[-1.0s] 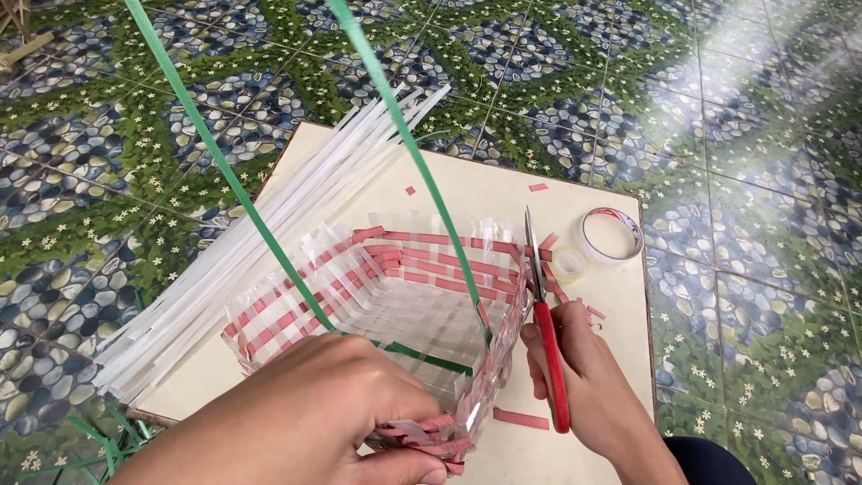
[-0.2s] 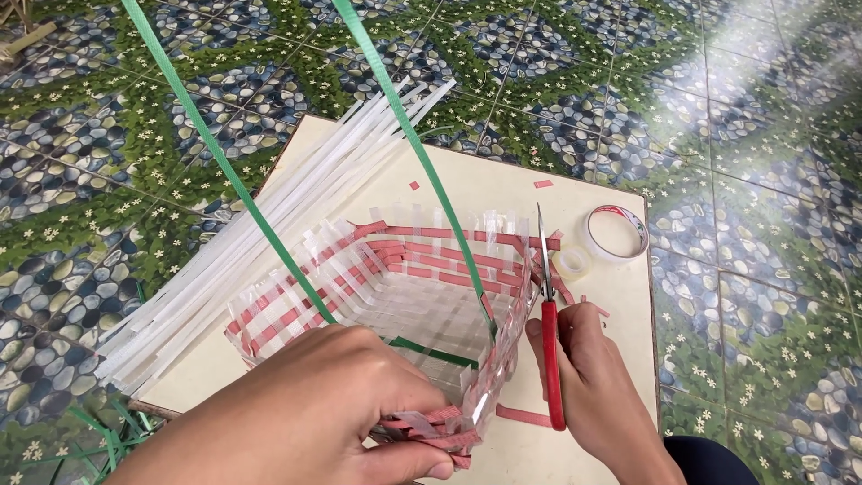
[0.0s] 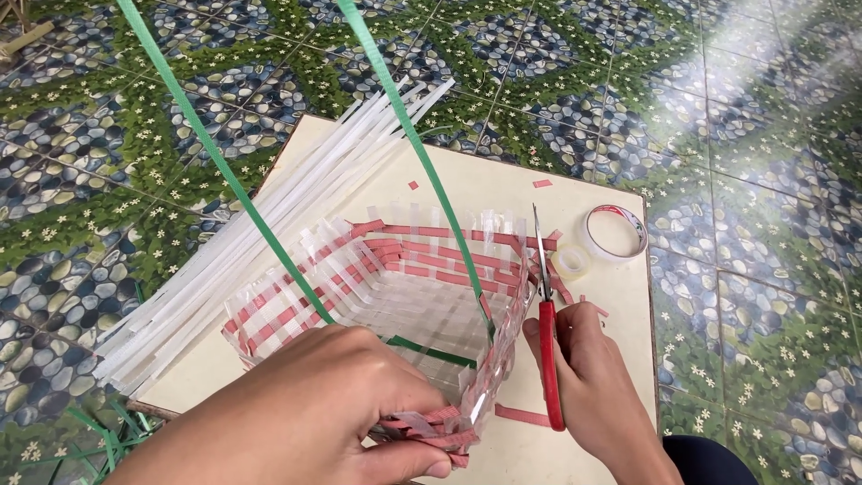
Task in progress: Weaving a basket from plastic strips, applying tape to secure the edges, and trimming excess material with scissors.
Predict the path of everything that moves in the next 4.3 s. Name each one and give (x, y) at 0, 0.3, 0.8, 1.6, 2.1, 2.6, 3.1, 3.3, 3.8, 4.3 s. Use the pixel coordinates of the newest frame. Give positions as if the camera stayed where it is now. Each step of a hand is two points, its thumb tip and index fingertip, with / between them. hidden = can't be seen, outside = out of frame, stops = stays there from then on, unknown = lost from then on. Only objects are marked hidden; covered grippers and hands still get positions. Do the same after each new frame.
red-handled scissors: (547, 310) (542, 309) (543, 308) (544, 314) (566, 375) (550, 373) stops
red and white woven basket with green strips: (395, 330) (392, 331) (391, 330) (387, 330) (372, 301) (361, 296) stops
left hand: (437, 463)/(420, 447) (436, 463)/(418, 451) (434, 462)/(407, 450) (429, 460)/(406, 454) (366, 421)/(377, 426) (368, 420)/(376, 429) (374, 406)/(378, 420) (377, 403)/(379, 418) (379, 408)/(380, 423) (376, 412)/(380, 424)
right hand: (534, 321)/(554, 352) (528, 317)/(549, 349) (532, 317)/(557, 352) (529, 329)/(548, 355) (563, 405)/(583, 407) (496, 258)/(499, 265) (483, 262)/(516, 267) (497, 256)/(517, 265) (469, 249)/(482, 273) (495, 255)/(475, 273)

